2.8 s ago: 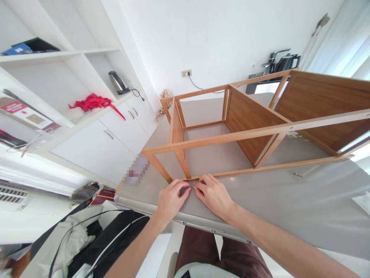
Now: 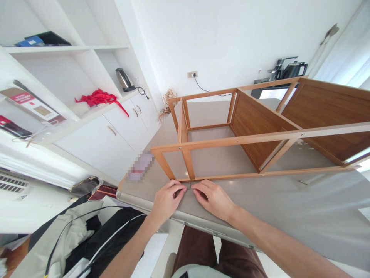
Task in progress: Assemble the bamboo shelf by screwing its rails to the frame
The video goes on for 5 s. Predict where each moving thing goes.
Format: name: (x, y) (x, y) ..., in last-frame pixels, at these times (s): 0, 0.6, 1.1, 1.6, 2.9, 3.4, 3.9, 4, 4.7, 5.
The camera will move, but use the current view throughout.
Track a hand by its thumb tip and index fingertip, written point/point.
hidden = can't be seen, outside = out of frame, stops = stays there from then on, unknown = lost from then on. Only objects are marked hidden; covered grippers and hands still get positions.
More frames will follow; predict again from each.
left hand: (184, 189)/(186, 190) (184, 188)/(186, 189) (185, 187)/(183, 185) (190, 186)/(191, 184) (186, 195)/(191, 194) (189, 193)/(190, 193) (184, 189)/(187, 190) stops
right hand: (197, 191)/(191, 190) (197, 192)/(193, 194) (197, 193)/(193, 195) (202, 184)/(197, 183) (203, 182)/(199, 182) (195, 193)/(190, 193) (197, 190)/(191, 189) (197, 189)/(192, 188) (197, 190)/(194, 191) (197, 190)/(194, 192)

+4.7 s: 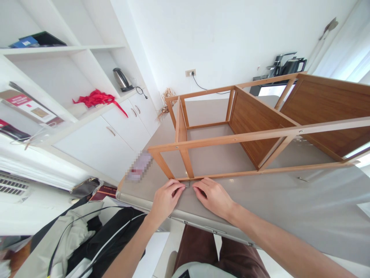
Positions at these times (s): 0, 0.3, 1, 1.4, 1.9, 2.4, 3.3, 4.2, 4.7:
small metal hex key: (188, 187) (188, 187) (197, 184) (198, 184) (188, 191) (189, 189) (188, 188) stops
left hand: (183, 187)/(185, 188) (183, 188)/(184, 188) (192, 186)/(197, 186) (192, 187)/(197, 185) (185, 192)/(188, 191) (187, 192)/(188, 190) (183, 189)/(185, 189) (183, 188)/(184, 189) (182, 187)/(183, 187)
right hand: (196, 189)/(193, 190) (197, 189)/(193, 191) (205, 179)/(199, 177) (204, 180)/(198, 179) (201, 184)/(194, 181) (194, 191)/(189, 191) (195, 191)/(190, 193) stops

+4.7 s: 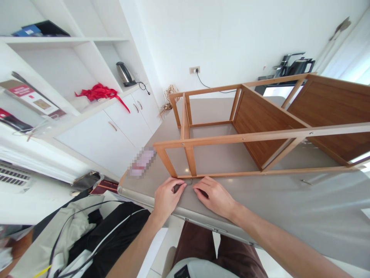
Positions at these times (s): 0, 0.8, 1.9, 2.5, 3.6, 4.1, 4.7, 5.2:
small metal hex key: (190, 184) (178, 182) (192, 181) (196, 184) (201, 181) (194, 189) (190, 184) (189, 184)
left hand: (184, 184)/(184, 184) (179, 187)/(178, 181) (182, 184)/(181, 184) (188, 186)/(190, 186) (195, 188)/(199, 185) (189, 192)/(190, 191) (185, 186)/(188, 185) (184, 185)/(187, 186)
right hand: (197, 190)/(193, 192) (182, 184)/(182, 184) (202, 180)/(201, 183) (206, 185)/(208, 189) (206, 185)/(203, 186) (199, 196)/(195, 186) (195, 186)/(195, 183) (197, 187)/(194, 189)

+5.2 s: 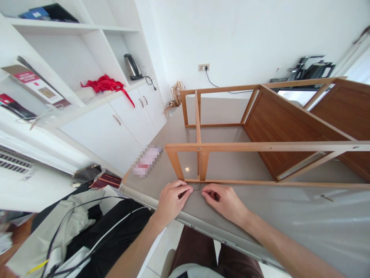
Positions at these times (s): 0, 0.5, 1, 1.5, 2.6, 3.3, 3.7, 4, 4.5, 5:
small metal hex key: (197, 189) (197, 189) (197, 189) (197, 188) (205, 189) (211, 185) (212, 188) (204, 195) (202, 193) (198, 191)
left hand: (191, 189)/(194, 190) (190, 190)/(193, 190) (190, 189)/(194, 189) (189, 187)/(191, 183) (201, 192)/(200, 191) (203, 190)/(205, 191) (203, 192)/(206, 193) (201, 197)/(206, 197) (197, 197)/(199, 196) (191, 192)/(194, 193)
right hand: (206, 194)/(202, 195) (206, 193)/(202, 195) (206, 194)/(202, 196) (205, 194)/(202, 197) (212, 190)/(208, 191) (219, 183)/(215, 183) (218, 184)/(214, 185) (217, 186)/(212, 187) (204, 193)/(204, 201) (204, 191)/(202, 197)

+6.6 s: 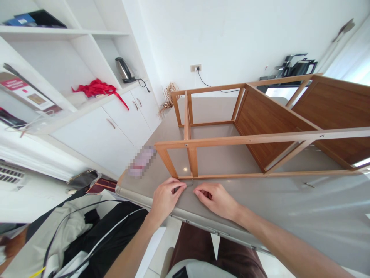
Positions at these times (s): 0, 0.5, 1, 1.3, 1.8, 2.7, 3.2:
small metal hex key: (190, 185) (189, 184) (190, 181) (198, 179) (198, 181) (194, 184) (194, 183)
left hand: (184, 186)/(187, 187) (184, 185)/(184, 182) (190, 183)/(190, 177) (194, 183)/(198, 179) (194, 187)/(199, 181) (193, 191)/(196, 190) (192, 191)/(196, 190)
right hand: (197, 192)/(194, 197) (197, 192)/(194, 198) (202, 185)/(198, 188) (204, 181)/(201, 179) (203, 182)/(198, 183) stops

